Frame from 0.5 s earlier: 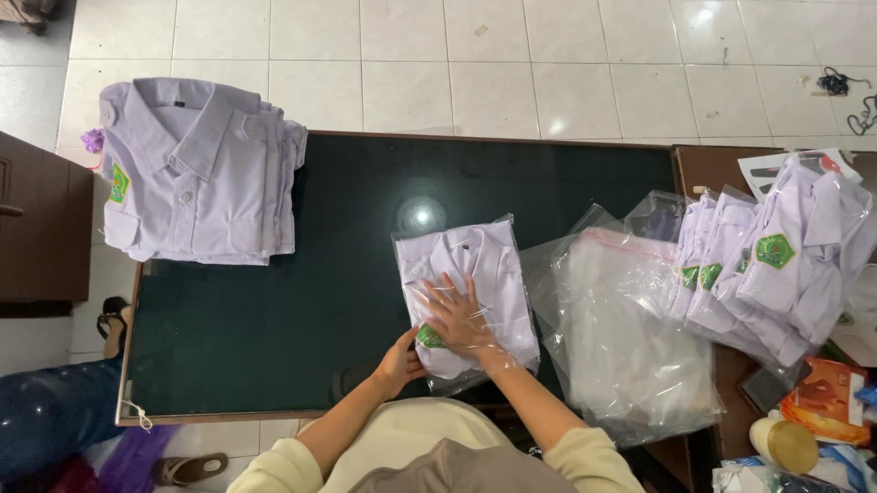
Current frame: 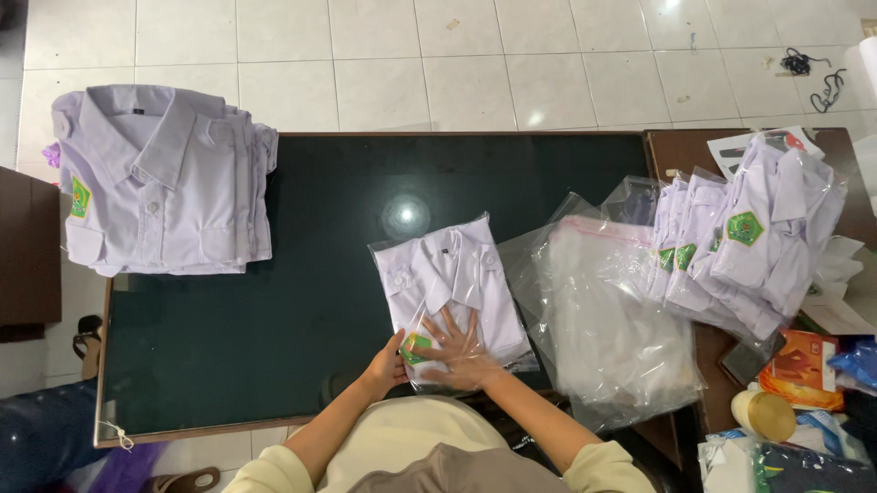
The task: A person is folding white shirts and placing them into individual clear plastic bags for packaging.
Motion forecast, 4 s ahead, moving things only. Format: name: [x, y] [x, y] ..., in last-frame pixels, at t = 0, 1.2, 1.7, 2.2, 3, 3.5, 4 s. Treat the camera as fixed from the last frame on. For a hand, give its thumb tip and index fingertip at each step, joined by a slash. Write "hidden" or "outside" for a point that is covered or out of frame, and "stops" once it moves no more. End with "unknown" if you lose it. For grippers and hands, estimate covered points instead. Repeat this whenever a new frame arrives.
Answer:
folded white shirt in clear plastic bag: [449, 303] [446, 295] [446, 283] [393, 259] [389, 252] [388, 255] [395, 269]
left hand: [406, 334]/[411, 350] [422, 356]/[424, 357] [447, 327]/[438, 331] [446, 346]/[444, 307] [377, 335]/[402, 319] [376, 334]/[391, 328] [355, 351]/[361, 352]
right hand: [423, 386]/[409, 357] [442, 370]/[436, 330] [427, 357]/[447, 314] [445, 344]/[453, 325] [459, 329]/[460, 320] [460, 312]/[454, 307] [469, 350]/[464, 345]

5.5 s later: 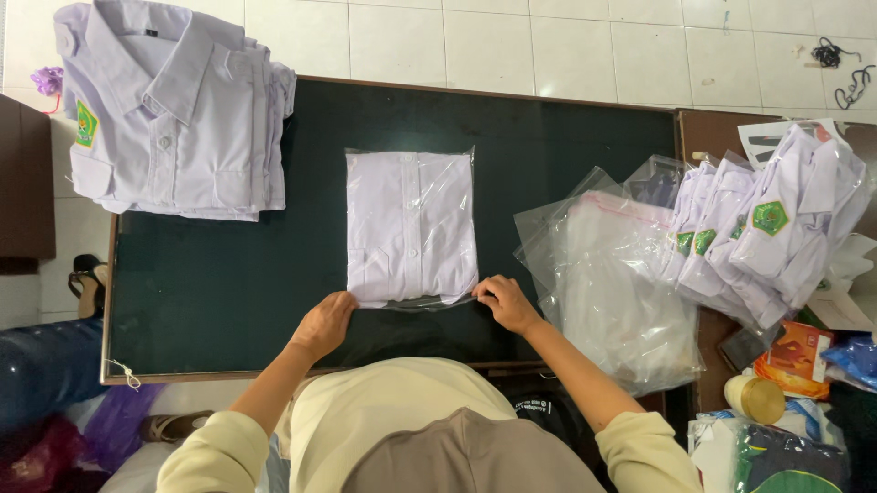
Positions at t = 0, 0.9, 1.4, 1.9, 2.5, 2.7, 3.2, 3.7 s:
folded white shirt in clear plastic bag: [411, 229] [400, 230] [401, 230] [401, 231] [405, 231] [403, 231] [414, 240] [415, 268]
left hand: [351, 315]/[351, 316] [329, 300]/[328, 303] [335, 302]/[331, 299] [349, 283]/[329, 288] [372, 304]/[331, 286] [373, 303]/[335, 288] [389, 303]/[359, 308] [456, 295]/[448, 316]
right hand: [479, 304]/[483, 305] [426, 312]/[436, 315] [423, 301]/[437, 289] [443, 319]/[450, 311] [451, 296]/[463, 289] [452, 294]/[460, 291] [431, 330]/[432, 298] [460, 326]/[455, 308]

